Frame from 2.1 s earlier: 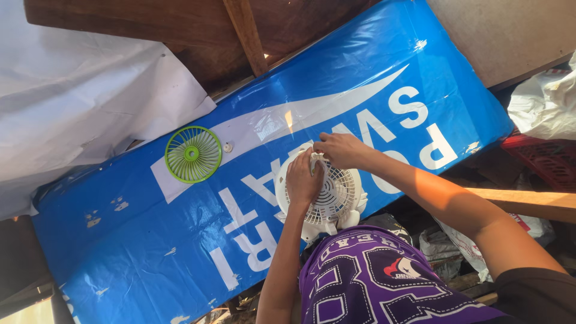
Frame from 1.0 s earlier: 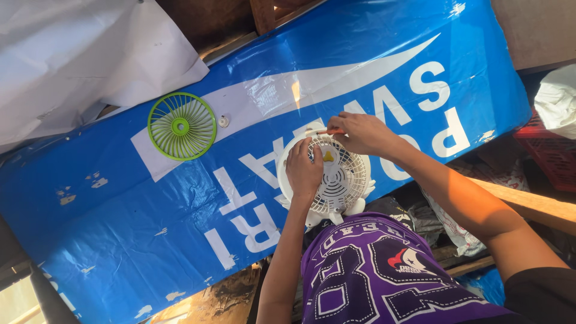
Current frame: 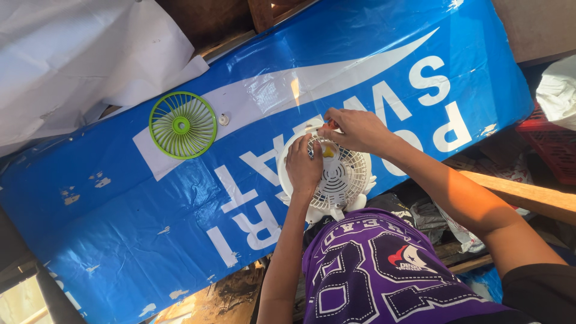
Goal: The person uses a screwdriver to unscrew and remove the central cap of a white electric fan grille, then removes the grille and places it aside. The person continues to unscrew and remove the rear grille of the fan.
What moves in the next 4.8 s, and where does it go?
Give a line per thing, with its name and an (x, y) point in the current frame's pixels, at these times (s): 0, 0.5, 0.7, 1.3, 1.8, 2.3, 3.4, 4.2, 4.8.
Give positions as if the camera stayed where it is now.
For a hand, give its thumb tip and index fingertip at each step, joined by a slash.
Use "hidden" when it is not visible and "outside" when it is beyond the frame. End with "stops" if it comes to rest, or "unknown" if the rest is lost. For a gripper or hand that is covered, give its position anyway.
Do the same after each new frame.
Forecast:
right hand: (323, 133)/(332, 121) (327, 123)/(332, 123) (324, 127)/(328, 115) (321, 123)/(319, 111) (323, 122)/(326, 115) (324, 124)/(324, 114) (324, 125)/(329, 116) (320, 123)/(328, 120) (328, 123)/(330, 112)

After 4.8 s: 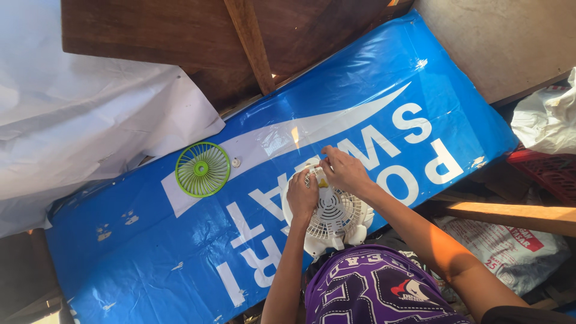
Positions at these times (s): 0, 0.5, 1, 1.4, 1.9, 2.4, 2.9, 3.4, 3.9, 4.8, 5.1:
white electric fan: (326, 206) (325, 205) (325, 208) (326, 209) (329, 210) (333, 208) stops
left hand: (312, 176)/(307, 171) (311, 175)/(307, 170) (311, 176)/(306, 170) (311, 179)/(306, 173) (312, 183)/(305, 177) (311, 184)/(303, 180) stops
right hand: (321, 162)/(324, 154) (319, 164)/(323, 156) (318, 163)/(323, 160) (318, 161)/(323, 160) (313, 170)/(319, 164) (318, 172)/(321, 164) (320, 170)/(321, 163) (316, 166)/(317, 161) (317, 164)/(323, 161) (315, 172)/(316, 162) (317, 167)/(323, 165)

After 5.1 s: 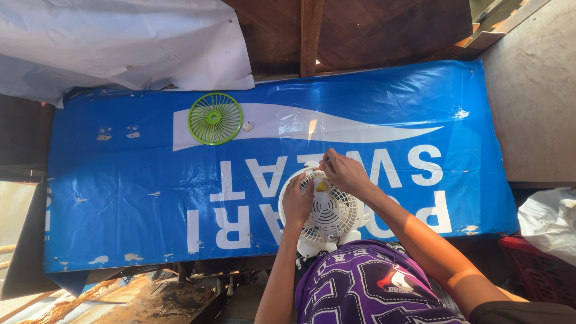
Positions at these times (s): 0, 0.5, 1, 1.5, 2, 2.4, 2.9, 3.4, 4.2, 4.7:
left hand: (312, 181)/(305, 174) (312, 181)/(306, 173) (316, 180)/(312, 171) (315, 180)/(311, 171) (312, 183)/(305, 171) (312, 185)/(305, 174) (318, 205)/(328, 183) outside/(374, 307) (321, 183)/(314, 168) (321, 184)/(313, 169)

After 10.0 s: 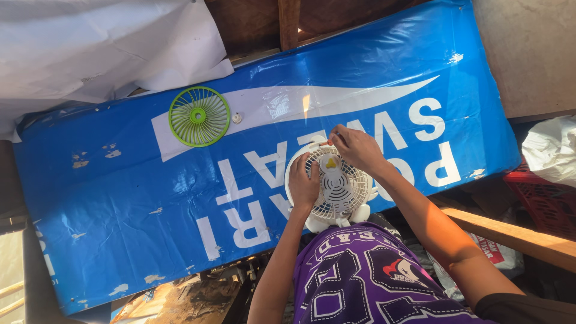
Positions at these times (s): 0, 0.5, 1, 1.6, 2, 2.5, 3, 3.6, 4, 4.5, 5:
small red-handled screwdriver: (330, 141) (332, 140) (331, 143) (338, 142) (342, 138) (331, 140) (329, 139) (328, 142) stops
left hand: (315, 162)/(308, 154) (316, 163)/(308, 154) (316, 164)/(308, 155) (336, 149)/(337, 133) (335, 144)/(341, 129) (335, 139)/(335, 129) (333, 142)/(335, 128) stops
right hand: (333, 137)/(335, 137) (331, 142)/(335, 131) (331, 140)/(335, 136) (333, 149)/(334, 137) (333, 150)/(341, 131) (333, 165)/(337, 149) stops

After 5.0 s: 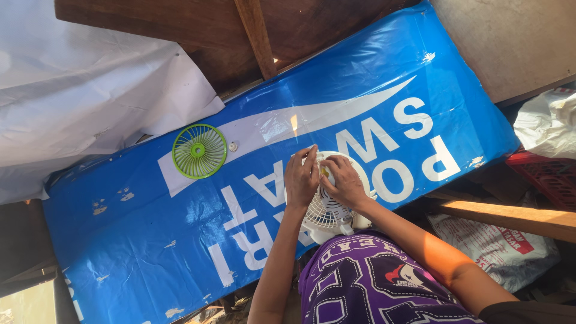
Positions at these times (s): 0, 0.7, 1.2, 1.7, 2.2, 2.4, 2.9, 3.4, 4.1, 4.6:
small red-handled screwdriver: (311, 158) (314, 151) (315, 153) (318, 153) stops
left hand: (317, 161)/(315, 147) (321, 178)/(309, 163) (321, 183)/(310, 167) stops
right hand: (322, 178)/(323, 163) (312, 149)/(313, 148) (303, 154)/(314, 157) (315, 151)/(319, 148) (318, 156)/(319, 144) (318, 150)/(322, 147) (318, 153)/(322, 142) (322, 149)/(319, 141) (318, 153)/(318, 140) (323, 149)/(325, 143)

